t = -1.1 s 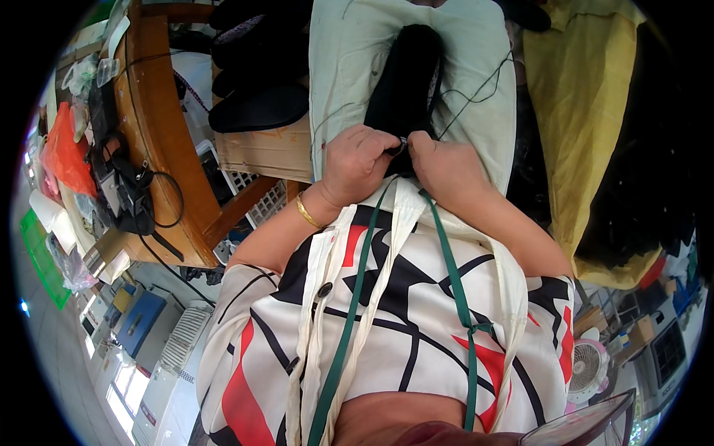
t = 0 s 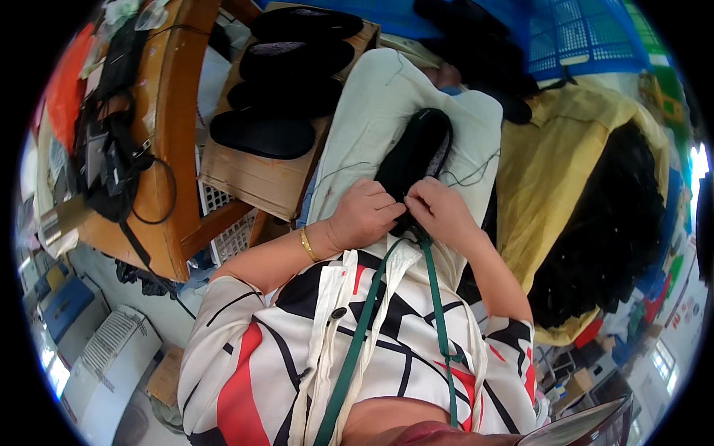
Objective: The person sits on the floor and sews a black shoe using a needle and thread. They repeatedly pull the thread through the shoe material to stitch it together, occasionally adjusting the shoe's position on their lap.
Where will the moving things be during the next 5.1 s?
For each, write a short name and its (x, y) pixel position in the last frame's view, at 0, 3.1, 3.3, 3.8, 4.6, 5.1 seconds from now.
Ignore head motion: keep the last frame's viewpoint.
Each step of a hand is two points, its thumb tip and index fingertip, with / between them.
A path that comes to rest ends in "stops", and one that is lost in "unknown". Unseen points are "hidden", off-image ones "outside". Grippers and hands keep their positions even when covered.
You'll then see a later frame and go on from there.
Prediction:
black fabric shoe: (415, 158) (395, 151) stops
needle with black thread: (409, 201) (632, 247) (582, 217) (433, 135) (423, 149) (422, 124)
black bow with rhinestone: (405, 212) (395, 117) (396, 119) (400, 127) (396, 121) (394, 133)
left hand: (389, 221)/(403, 210) (398, 89)/(393, 69) (389, 99)/(371, 96) (390, 137)/(385, 124) (391, 124)/(392, 113) (386, 131)/(392, 114)
right hand: (410, 200)/(414, 198) (648, 241)/(645, 238) (593, 205)/(593, 201) (413, 137)/(415, 118) (419, 160)/(432, 162) (450, 128)/(427, 149)

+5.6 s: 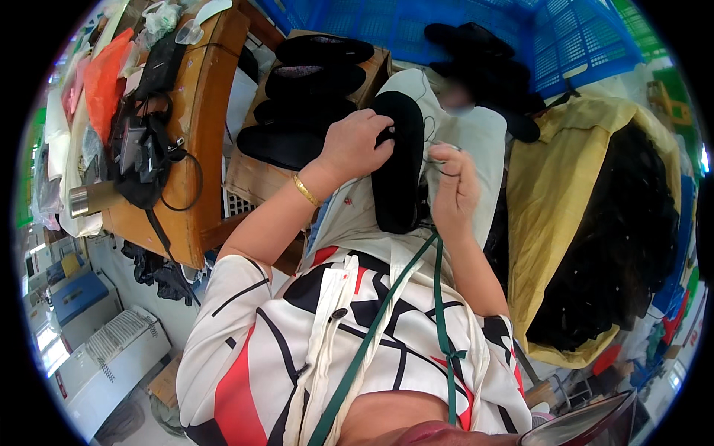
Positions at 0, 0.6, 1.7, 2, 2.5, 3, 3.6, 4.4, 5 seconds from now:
needle with black thread: (433, 156) (461, 176) (392, 137) (387, 137) (390, 135) (388, 122) (425, 109) (435, 134) (419, 107)
left hand: (394, 142)/(388, 127) (406, 130)/(388, 124) (382, 129)/(374, 137) (381, 126)/(377, 133) (383, 125)/(379, 132) (385, 125)/(384, 129) (386, 127)/(370, 136) (385, 127)/(390, 119) (383, 146)/(383, 121)
right hand: (443, 164)/(434, 162) (458, 186)/(456, 179) (395, 152)/(398, 147) (393, 150)/(398, 146) (401, 148)/(403, 143) (398, 132)/(402, 128) (434, 111)/(427, 122) (443, 150)/(439, 138) (439, 97)/(425, 109)

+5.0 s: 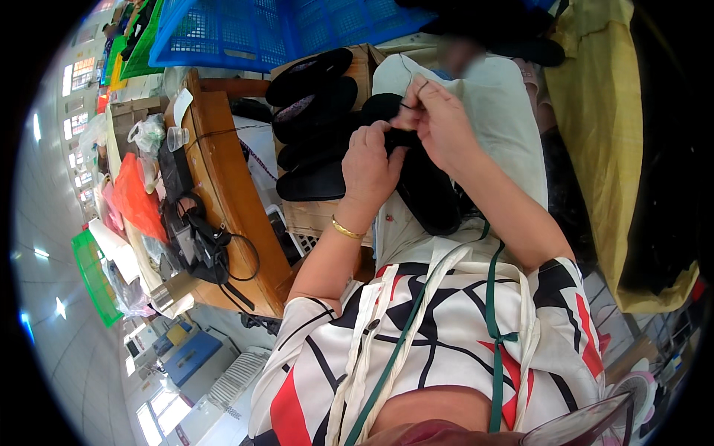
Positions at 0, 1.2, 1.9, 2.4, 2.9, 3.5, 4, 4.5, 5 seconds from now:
black fabric shoe: (417, 169) (430, 207) (431, 234) (442, 213) (441, 211) (428, 221) (435, 213) (439, 211) (439, 206)
needle with black thread: (404, 105) (441, 226) (467, 222) (623, 249) (548, 223) (446, 183) (625, 162) (650, 220) (675, 255)
left hand: (400, 151)/(386, 128) (446, 179)/(451, 166) (455, 191)/(447, 197) (456, 194)/(447, 199) (451, 191)/(444, 191) (442, 182)/(440, 187) (435, 183)/(435, 187) (452, 186)/(423, 186) (452, 174)/(439, 148)
right hand: (418, 83)/(412, 104) (441, 229)/(451, 238) (462, 240)/(467, 246) (639, 250)/(633, 253) (554, 206)/(556, 199) (455, 183)/(454, 182) (643, 164)/(641, 170) (670, 224)/(666, 223) (688, 264)/(688, 261)

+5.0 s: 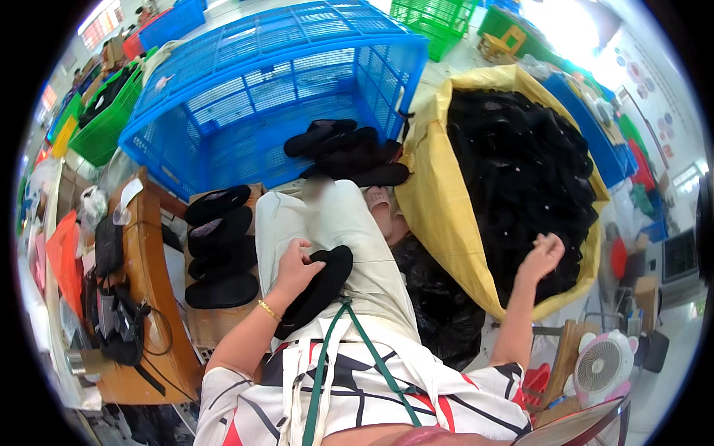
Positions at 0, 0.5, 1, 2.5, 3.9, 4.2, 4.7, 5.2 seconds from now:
needle with black thread: (535, 243) (403, 247) (342, 273) (507, 215) (392, 215) (343, 246) (363, 236) (363, 236)
small scissors on green strap: (344, 300) (344, 300) (344, 300) (344, 300) (344, 300) (344, 300) (354, 292) (343, 260)
left hand: (322, 265)/(310, 248) (321, 262)/(313, 245) (337, 267)/(334, 274) (318, 272)/(315, 273) (318, 254)/(316, 255) (317, 254)/(317, 257) stops
right hand: (552, 236)/(552, 236) (414, 254)/(412, 245) (343, 287)/(346, 284) (522, 204)/(517, 207) (401, 217)/(399, 214) (351, 256)/(351, 253) (358, 299)/(362, 292) (336, 267)/(347, 260)

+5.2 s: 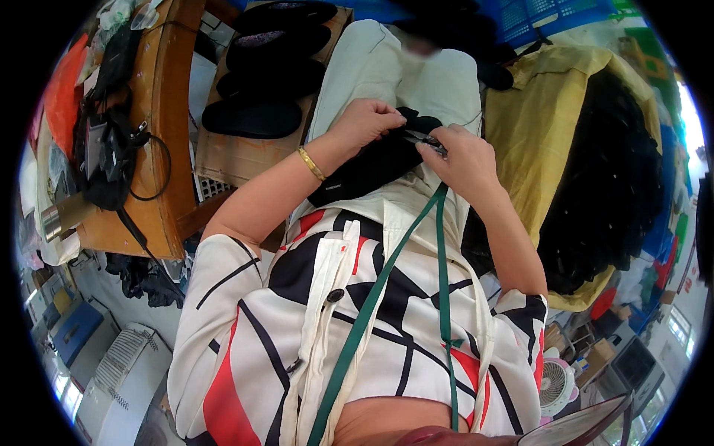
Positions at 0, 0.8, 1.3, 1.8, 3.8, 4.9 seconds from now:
black fabric shoe: (374, 164) (374, 165) (380, 158) (400, 155) hidden hidden
needle with black thread: (472, 123) (472, 123) (472, 123) (472, 123) (434, 120) (436, 134)
small scissors on green strap: (430, 142) (424, 140) (401, 177) stops
black bow with rhinestone: (406, 117) (408, 119) (397, 124) (419, 157) hidden hidden
left hand: (404, 120)/(402, 123) (406, 118)/(402, 122) (396, 153)/(388, 146) (403, 172)/(406, 161) (400, 116)/(381, 118) (386, 136)/(391, 124)
right hand: (423, 147)/(436, 145) (418, 148)/(432, 143) (450, 162)/(451, 155) (460, 148)/(453, 152) (422, 134)/(427, 125) (439, 130)/(435, 121)

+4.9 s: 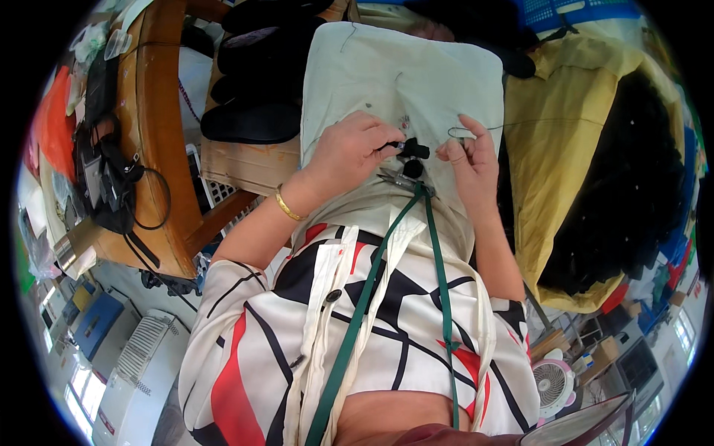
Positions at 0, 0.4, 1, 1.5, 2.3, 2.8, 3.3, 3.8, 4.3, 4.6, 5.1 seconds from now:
black fabric shoe: (251, 123) (251, 123) (251, 123) (251, 123) (251, 123) (251, 123) (251, 123) (251, 123) (255, 122) (255, 127) (339, 103)
needle with black thread: (446, 147) (411, 166) (407, 175) (410, 184) (414, 184) (411, 179) (532, 157) (527, 142) (466, 136) (448, 134) (449, 127)
black bow with rhinestone: (405, 147) (405, 167) (404, 176) (405, 188) (408, 189) (404, 179) (395, 163) (367, 139) (388, 139) (373, 144) (379, 148)
left hand: (391, 152)/(396, 138) (392, 171)/(404, 158) (392, 179)/(403, 167) (396, 189)/(406, 178) (399, 194)/(405, 182) (399, 189)/(400, 179) (387, 170)/(389, 162) (365, 144)/(362, 136) (245, 129)/(248, 136) (238, 128)/(244, 119) (272, 92)/(302, 85)
right hand: (450, 142)/(447, 131) (432, 172)/(423, 164) (427, 179)/(417, 174) (419, 189)/(413, 184) (417, 182)/(409, 166) (419, 179)/(418, 169) (552, 154)/(556, 153) (551, 139)/(556, 125) (405, 150)/(406, 139) (394, 153)/(396, 144) (395, 160)/(406, 148)

